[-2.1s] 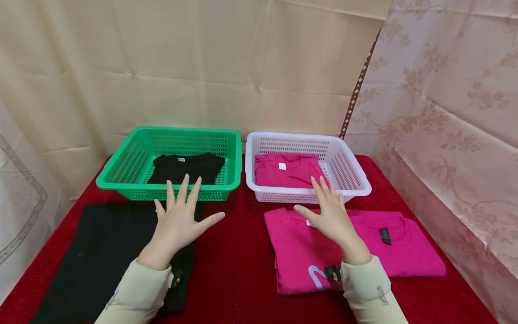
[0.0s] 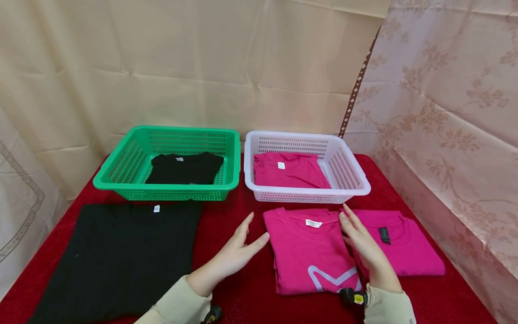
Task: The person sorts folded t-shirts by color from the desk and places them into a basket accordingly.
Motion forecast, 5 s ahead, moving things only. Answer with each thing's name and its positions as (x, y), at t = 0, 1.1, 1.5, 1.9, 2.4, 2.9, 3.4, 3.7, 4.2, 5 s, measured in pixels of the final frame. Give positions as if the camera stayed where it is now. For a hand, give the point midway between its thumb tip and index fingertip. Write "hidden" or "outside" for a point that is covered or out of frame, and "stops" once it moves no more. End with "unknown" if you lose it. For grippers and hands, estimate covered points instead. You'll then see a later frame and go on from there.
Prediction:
pink t-shirt with star print: (310, 249) (310, 249) (310, 249) (310, 249) (310, 249) (309, 249) (308, 247) (306, 246) (303, 246) (295, 228)
left hand: (261, 223) (276, 232) (279, 235) (286, 242) (286, 243) (285, 244) (284, 242) (282, 239) (279, 238) (268, 223)
right hand: (342, 210) (342, 213) (338, 220) (334, 227) (329, 231) (327, 231) (327, 231) (324, 229) (321, 229) (320, 211)

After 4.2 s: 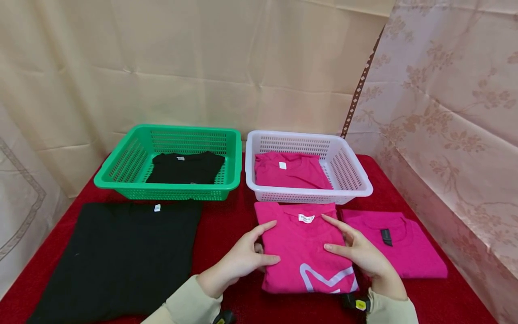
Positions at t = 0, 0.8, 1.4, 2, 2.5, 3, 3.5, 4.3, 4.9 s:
pink t-shirt with star print: (303, 248) (296, 229) (290, 194) (293, 168) (291, 157) (295, 155) (293, 161) (294, 155) (292, 170)
left hand: (280, 239) (269, 224) (261, 184) (266, 159) (267, 147) (271, 144) (271, 150) (270, 143) (262, 145)
right hand: (323, 230) (321, 213) (319, 176) (321, 149) (318, 139) (320, 140) (318, 147) (318, 141) (318, 146)

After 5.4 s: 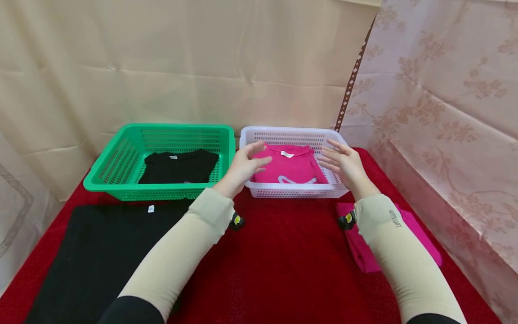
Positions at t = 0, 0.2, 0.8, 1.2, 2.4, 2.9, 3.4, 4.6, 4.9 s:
magenta t-shirt with black tag: (417, 238) (417, 238) (417, 238) (417, 238) (417, 238) (417, 238) (417, 238) (384, 237) (385, 238)
left hand: (269, 149) (277, 157) (299, 188) (311, 206) (330, 238) (330, 237) (332, 236) (353, 231) (354, 230)
right hand: (327, 145) (337, 151) (372, 177) (393, 197) unknown

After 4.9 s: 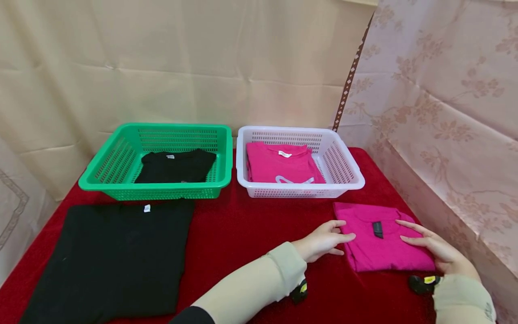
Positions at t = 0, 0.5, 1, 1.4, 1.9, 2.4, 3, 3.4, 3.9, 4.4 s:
magenta t-shirt with black tag: (381, 238) (382, 238) (385, 238) (391, 236) (386, 225) (368, 203) (338, 194) (318, 185) (302, 168) (294, 151)
left hand: (351, 230) (356, 240) (358, 243) (362, 233) (358, 217) (338, 199) (307, 186) (285, 175) (270, 157) (262, 140)
right hand: (399, 229) (401, 229) (405, 230) (413, 226) (411, 214) (396, 197) (365, 186) (345, 176) (328, 157) (322, 139)

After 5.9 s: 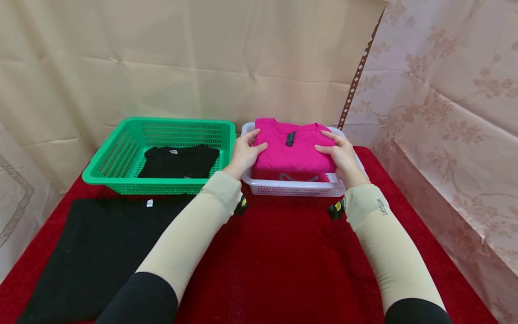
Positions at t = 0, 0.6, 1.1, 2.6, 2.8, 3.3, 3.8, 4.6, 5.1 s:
magenta t-shirt with black tag: (292, 148) (289, 153) (285, 161) stops
left hand: (264, 136) (260, 139) (253, 135) (192, 171) (178, 177) (146, 195) (117, 206) (83, 218) (69, 225)
right hand: (319, 137) (316, 143) (317, 144) (255, 171) (247, 173) (229, 186) (211, 204) (201, 221) (196, 226)

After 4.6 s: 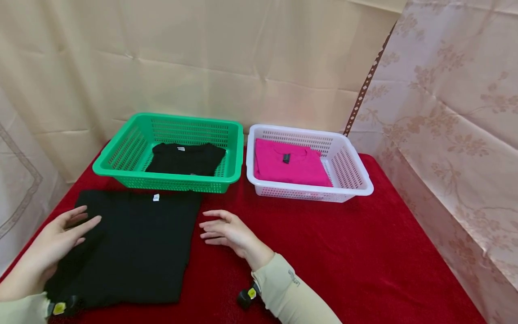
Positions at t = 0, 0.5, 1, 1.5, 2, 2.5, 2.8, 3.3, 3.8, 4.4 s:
large folded black t-shirt: (121, 245) (121, 245) (121, 245) (121, 245) (122, 244) (121, 245) (122, 245) (121, 239) (125, 232) (142, 204)
left hand: (92, 210) (78, 216) unknown
right hand: (206, 219) (201, 224) (198, 226) (189, 224) (174, 226) (171, 230) (172, 228) (175, 224) (182, 214) (201, 187)

